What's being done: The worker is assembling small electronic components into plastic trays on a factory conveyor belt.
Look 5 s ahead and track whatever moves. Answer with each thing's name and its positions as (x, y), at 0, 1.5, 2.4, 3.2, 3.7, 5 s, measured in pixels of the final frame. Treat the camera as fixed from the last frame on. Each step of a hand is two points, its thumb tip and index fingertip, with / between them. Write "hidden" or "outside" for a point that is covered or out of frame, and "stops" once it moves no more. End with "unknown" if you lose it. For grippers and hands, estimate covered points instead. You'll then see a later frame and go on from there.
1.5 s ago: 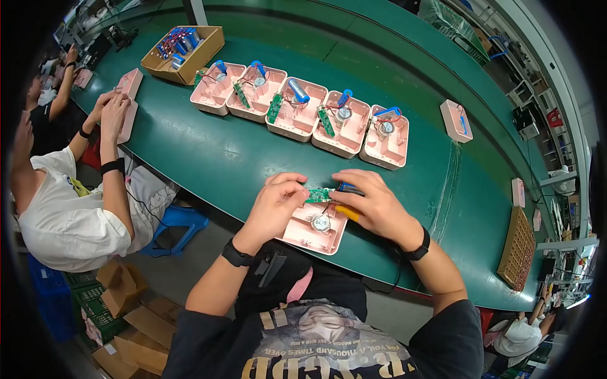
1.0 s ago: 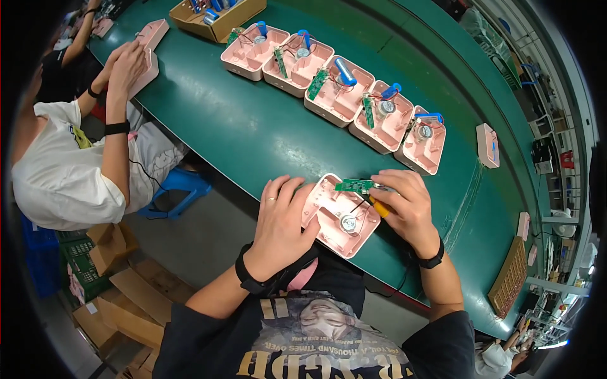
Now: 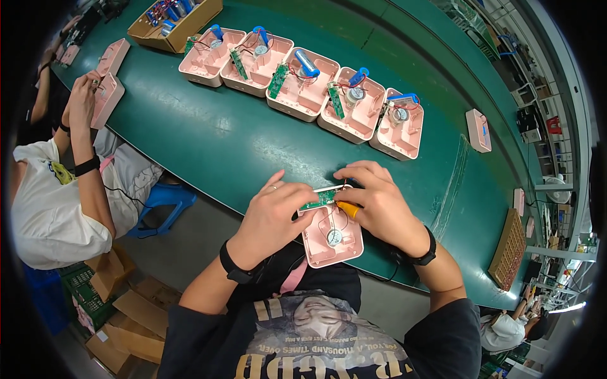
pink plastic tray with speaker: (332, 227) (322, 206) (322, 207) (325, 205) (321, 207) (321, 213)
green circuit board: (318, 201) (295, 185) (297, 185) (298, 185) (296, 184) hidden
blue cylindrical battery: hidden (322, 167) (322, 167) (322, 167) (322, 167) (342, 186)
left hand: (313, 212)/(312, 194) (290, 204)/(288, 199) (291, 206)/(290, 198) (295, 204)/(292, 196) (290, 203)/(288, 198) (312, 179)/(320, 167)
right hand: (343, 208)/(339, 197) (362, 205)/(354, 191) (357, 215)/(351, 199) (365, 200)/(359, 176) (349, 218)/(338, 210) (342, 193)/(348, 180)

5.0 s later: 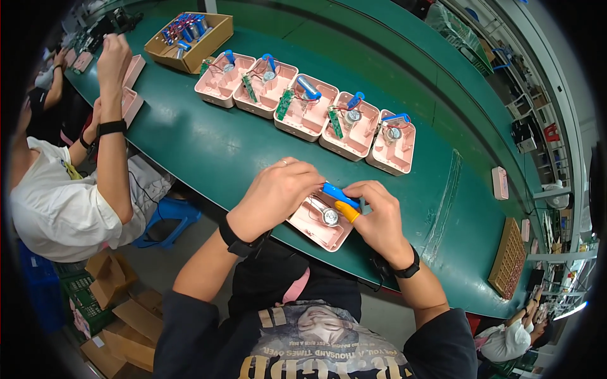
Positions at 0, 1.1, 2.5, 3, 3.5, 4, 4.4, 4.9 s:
pink plastic tray with speaker: (322, 218) (332, 211) (451, 142) (464, 133) stops
pink plastic tray with speaker: (392, 143) (392, 143) (383, 155) (327, 220) (320, 223) (326, 223) (321, 217) (327, 216)
blue cylindrical battery: (340, 196) (330, 197) (460, 144) (470, 135) stops
green circuit board: hidden hidden hidden (319, 188) (309, 186) (317, 182) (323, 179) (330, 180)
blue cylindrical battery: (396, 117) (396, 117) (387, 131) (355, 216) (365, 182) hidden hidden hidden
left hand: (314, 191)/(321, 181) (307, 188)/(310, 184) (371, 199)/(366, 179) (299, 228)/(296, 208) (315, 192)/(306, 187) (325, 186)/(323, 189) (294, 216)/(283, 196) (307, 204)/(306, 180)
right hand: (341, 205)/(346, 192) (337, 210)/(332, 199) (445, 151)/(458, 141) (406, 167)/(410, 140) (360, 202)/(357, 183) (337, 206)/(338, 192) (340, 195)/(343, 186) (348, 193)/(348, 183)

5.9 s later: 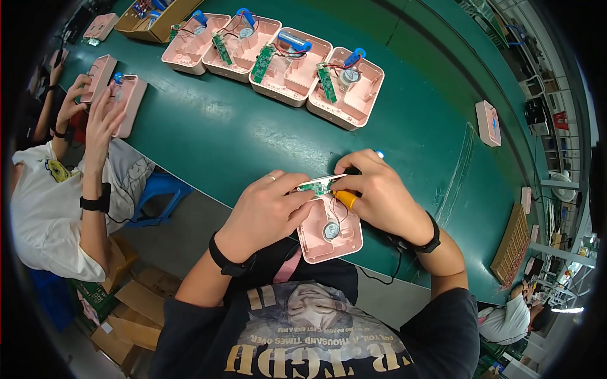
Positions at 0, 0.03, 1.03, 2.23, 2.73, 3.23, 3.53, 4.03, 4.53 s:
pink plastic tray with speaker: (329, 220) (329, 220) (293, 191) (295, 190) (299, 193) (301, 193) (300, 195) (307, 199) (286, 191)
green circuit board: (315, 188) (315, 188) (265, 165) (265, 169) (272, 173) (275, 173) (273, 174) (279, 175) (258, 169)
left hand: (308, 204)/(311, 194) (307, 204)/(309, 195) (260, 188)/(257, 185) (264, 191)/(262, 190) (274, 195)/(271, 189) (275, 195)/(272, 190) (274, 195)/(272, 190) (275, 193)/(272, 189) (260, 192)/(255, 189)
right hand: (342, 198)/(338, 189) (342, 199)/(337, 190) (343, 182)/(328, 168) (323, 205)/(317, 179) (315, 217)/(310, 185) (313, 216)/(311, 184) (310, 216)/(309, 188) (336, 178)/(326, 160) (334, 212)/(313, 212)

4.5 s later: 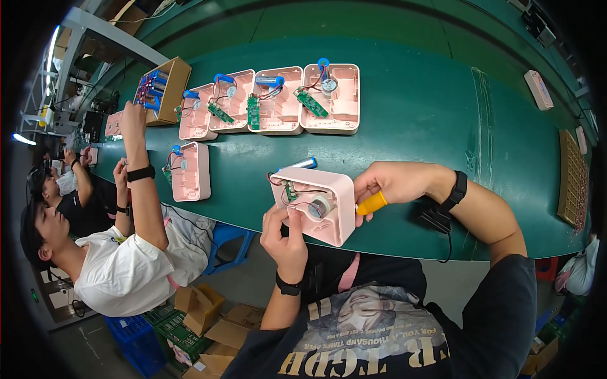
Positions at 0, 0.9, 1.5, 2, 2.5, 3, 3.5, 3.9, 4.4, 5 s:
pink plastic tray with speaker: (314, 205) (328, 235) (299, 222) (292, 239) (293, 229) (299, 222) (304, 219) (304, 220) (299, 223) (349, 203)
pink plastic tray with speaker: (191, 171) (191, 171) (191, 171) (191, 171) (191, 171) (191, 171) (191, 171) (191, 171) (191, 171) (253, 178)
green circuit board: (289, 193) (320, 208) (301, 200) (299, 194) (299, 212) (299, 212) (299, 212) (299, 212) (297, 207) (352, 170)
blue cylindrical battery: (301, 166) (324, 166) (347, 178) (334, 184) (319, 191) (320, 191) (324, 193) (317, 194) (315, 198) (360, 176)
green circuit board: (167, 173) (167, 173) (167, 173) (167, 173) (167, 173) (167, 173) (167, 173) (167, 173) (167, 173) (222, 172)
blue cylindrical battery: (177, 150) (177, 150) (177, 150) (177, 150) (177, 150) (177, 150) (177, 150) (177, 150) (177, 150) (250, 153)
left hand: (296, 212)/(292, 211) (312, 224)/(309, 217) (304, 209)/(295, 204) (316, 190)/(312, 180) (310, 184)/(308, 183) (306, 188)/(307, 191) (311, 188)/(308, 188) (296, 186)/(293, 181) (245, 194)/(237, 185) (273, 205)/(265, 198)
right hand: (360, 211)/(343, 216) (352, 181)/(331, 177) (346, 184)/(337, 169) (342, 193)/(328, 174) (345, 201)/(326, 185) (340, 200)/(326, 183) (339, 201)/(324, 185) (341, 208)/(328, 189) (338, 226)/(327, 185) (393, 206)/(388, 149)

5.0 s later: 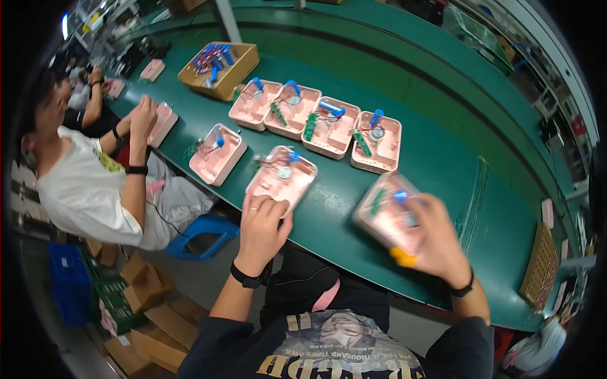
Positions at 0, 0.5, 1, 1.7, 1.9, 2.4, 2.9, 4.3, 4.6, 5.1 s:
pink plastic tray with speaker: (392, 214) (465, 127) (457, 137) stops
pink plastic tray with speaker: (282, 181) (332, 212) (333, 213) (336, 217) (336, 217) (338, 220) (340, 220) (351, 239) stops
blue cylindrical battery: (403, 198) (472, 126) (464, 143) stops
green circuit board: (257, 162) (326, 180) (323, 182) (331, 194) (333, 198) (336, 196) (348, 189) (339, 218) (341, 220) (344, 220)
blue cylindrical battery: (293, 157) (358, 203) (358, 205) (373, 191) hidden hidden hidden (394, 195) stops
left hand: (287, 213)/(284, 203) (314, 226)/(315, 214) (325, 189)/(323, 179) (327, 189)/(325, 192) (332, 191)/(330, 195) (335, 210)/(325, 190) (335, 226)/(325, 194) (338, 232)/(333, 209) (338, 232)/(335, 219) (338, 232)/(336, 223)
right hand: (396, 244)/(407, 196) (460, 136)/(476, 125) (364, 220)/(359, 193) (363, 204)/(355, 188) (355, 209)/(346, 195) (356, 212)/(350, 199) (366, 208)/(365, 197) (363, 221)/(359, 212) (364, 226)/(360, 217) (365, 226)/(360, 218)

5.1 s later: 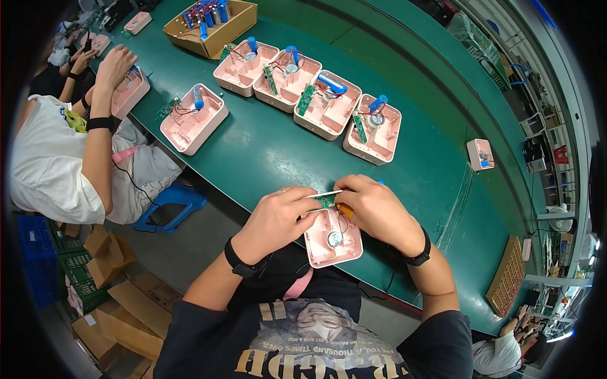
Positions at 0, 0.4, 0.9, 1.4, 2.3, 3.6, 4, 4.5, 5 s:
pink plastic tray with speaker: (333, 229) (334, 230) (334, 229) (334, 227) (341, 218) (339, 220) (339, 219) (340, 223) (343, 225)
blue cylindrical battery: (380, 183) (380, 183) (380, 183) (380, 183) (380, 183) (380, 183) (380, 183) (338, 180) (367, 180)
right hand: (344, 211)/(339, 202) (345, 211)/(340, 203) (343, 212)/(339, 203) (366, 202)/(357, 184) (357, 227)/(358, 203) (341, 239)/(344, 211) (341, 240)/(343, 214) (363, 199)/(353, 181) (364, 190)/(362, 171)

